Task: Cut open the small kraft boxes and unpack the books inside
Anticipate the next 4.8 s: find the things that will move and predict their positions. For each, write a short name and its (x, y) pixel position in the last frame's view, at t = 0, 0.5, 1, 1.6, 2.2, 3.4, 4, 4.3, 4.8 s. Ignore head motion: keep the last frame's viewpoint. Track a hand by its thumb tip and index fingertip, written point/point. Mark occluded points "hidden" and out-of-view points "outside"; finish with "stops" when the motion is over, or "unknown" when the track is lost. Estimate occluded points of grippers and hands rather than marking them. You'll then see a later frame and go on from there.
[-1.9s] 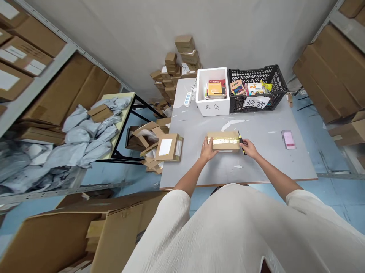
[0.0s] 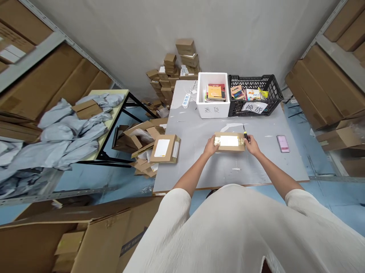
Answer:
small kraft box with taped white label: (230, 142) (231, 142) (230, 145) (231, 145) (232, 144) (234, 144) (232, 144) (231, 145) (221, 145)
black and yellow utility knife: (246, 136) (232, 141) (228, 141) (229, 140) (231, 141) (257, 140) (258, 142) (256, 142) (244, 142)
left hand: (219, 145)/(214, 135) (221, 146)/(219, 138) (221, 147)/(221, 138) (222, 147)/(223, 137) (221, 147)/(223, 138) (220, 148)/(224, 138) (238, 152)/(240, 145) (239, 154)/(240, 144) (228, 154)/(231, 145)
right hand: (244, 138)/(245, 136) (234, 143)/(231, 142) (230, 143)/(229, 143) (229, 142)/(229, 143) (232, 142)/(233, 143) (260, 142)/(258, 143) (257, 146)/(256, 144) (256, 145)/(255, 144) (246, 144)/(245, 144)

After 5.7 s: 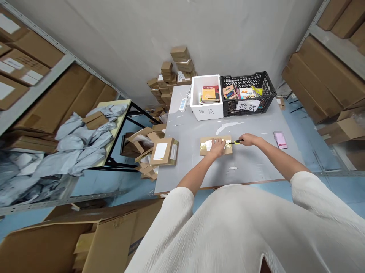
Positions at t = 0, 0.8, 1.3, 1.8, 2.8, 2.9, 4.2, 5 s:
black and yellow utility knife: (238, 141) (242, 144) (240, 144) (239, 144) (243, 135) (242, 135) (229, 140) (232, 141)
left hand: (222, 155)/(226, 145) (223, 143)/(225, 139) (224, 141)/(226, 135) (223, 142)/(226, 135) (225, 143)/(225, 136) (225, 143)/(225, 136) (220, 144)/(213, 138) (221, 150)/(221, 141)
right hand: (240, 143)/(241, 144) (243, 145)/(241, 146) (241, 147)/(238, 143) (241, 146)/(239, 142) (244, 138)/(243, 133) (243, 137)/(243, 133) (228, 143)/(228, 142) (227, 141)/(230, 142)

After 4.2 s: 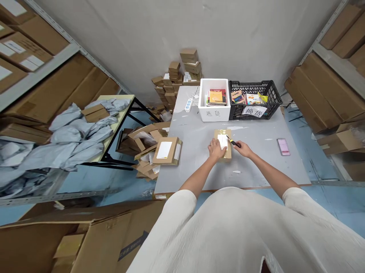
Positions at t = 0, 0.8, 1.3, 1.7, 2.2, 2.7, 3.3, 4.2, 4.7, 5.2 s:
black and yellow utility knife: (235, 143) (238, 144) (242, 143) (242, 144) (238, 144) (245, 151) (246, 153) (240, 148) (240, 149) (249, 144)
left hand: (225, 147)/(218, 140) (226, 153)/(227, 144) (227, 156)/(227, 146) (227, 156)/(228, 147) (227, 157)/(228, 148) (227, 157)/(227, 148) (227, 156)/(228, 147) (226, 146)/(229, 139) stops
right hand: (234, 146)/(234, 145) (233, 144)/(236, 145) (242, 144)/(243, 145) (244, 146)/(242, 146) (240, 145)/(238, 146) (239, 152)/(242, 152) (242, 154)/(245, 155) (242, 152)/(239, 148) (240, 151)/(238, 148) (250, 147)/(250, 144)

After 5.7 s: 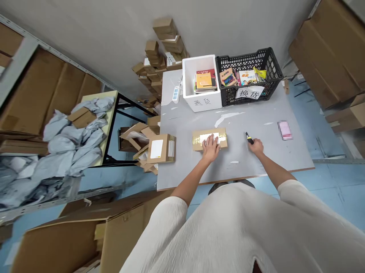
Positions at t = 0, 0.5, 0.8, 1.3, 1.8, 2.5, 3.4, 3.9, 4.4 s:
black and yellow utility knife: (249, 139) (249, 137) (245, 145) stops
left hand: (218, 146)/(218, 138) (216, 145)/(217, 139) (202, 142)/(199, 134) (202, 143)/(197, 133) (203, 145)/(196, 131) (203, 146)/(203, 141) (202, 159)/(205, 154) (201, 158)/(202, 143) (202, 155)/(201, 133)
right hand: (250, 144)/(252, 142) (244, 140)/(246, 138) (227, 137)/(226, 130) (227, 140)/(226, 130) (228, 137)/(228, 129) (229, 129)/(227, 128) (219, 140)/(225, 130) (220, 141)/(226, 128) (226, 137)/(227, 126)

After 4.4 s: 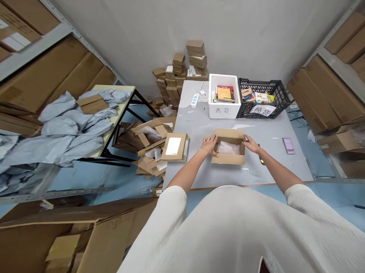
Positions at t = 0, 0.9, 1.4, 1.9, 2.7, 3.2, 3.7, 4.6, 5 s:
small kraft box with taped white label: (229, 147) (228, 146) (228, 145) (228, 146) (227, 146) (225, 143) (224, 143) (224, 143) (223, 135)
white translucent protective wrap: (229, 148) (218, 146) (229, 143) (229, 143) (227, 145) (256, 125) (251, 153) stops
left hand: (217, 157)/(219, 137) (220, 158)/(216, 137) (220, 159)/(216, 137) (220, 159)/(216, 137) (220, 158)/(215, 137) (220, 154)/(213, 136) (220, 155)/(213, 137) (221, 155)/(217, 143) (217, 145)/(217, 138)
right hand: (242, 143)/(242, 134) (225, 151)/(222, 151) (223, 154)/(221, 155) (224, 154)/(222, 156) (229, 142)/(227, 143) (263, 121)/(261, 120) (254, 148)/(250, 146) (241, 148)/(236, 141) (238, 142)/(234, 134)

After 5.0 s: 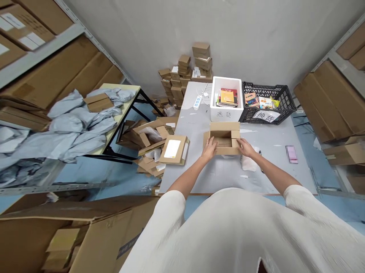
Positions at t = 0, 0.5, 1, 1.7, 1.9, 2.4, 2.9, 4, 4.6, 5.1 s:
small kraft box with taped white label: (224, 140) (221, 129) stops
white translucent protective wrap: (249, 162) (249, 162) (249, 162) (250, 155) (248, 156) (248, 158) (244, 158) (236, 164) (224, 162) (223, 160)
left hand: (217, 150)/(218, 143) (213, 141)/(216, 134) (221, 144)/(225, 138) (248, 167)/(245, 157) (246, 169)/(244, 159) (245, 161)/(243, 156) (239, 159)/(240, 159) (232, 160)/(232, 157) (221, 169)/(225, 166) (226, 172)/(229, 165)
right hand: (239, 148)/(236, 139) (234, 138)/(232, 132) (244, 144)/(242, 139) (251, 162)/(251, 156) (249, 163)/(247, 159) (249, 165)/(243, 157) (245, 162)/(245, 157) (233, 157)/(233, 154) (233, 165)/(234, 163) (229, 165)/(233, 160)

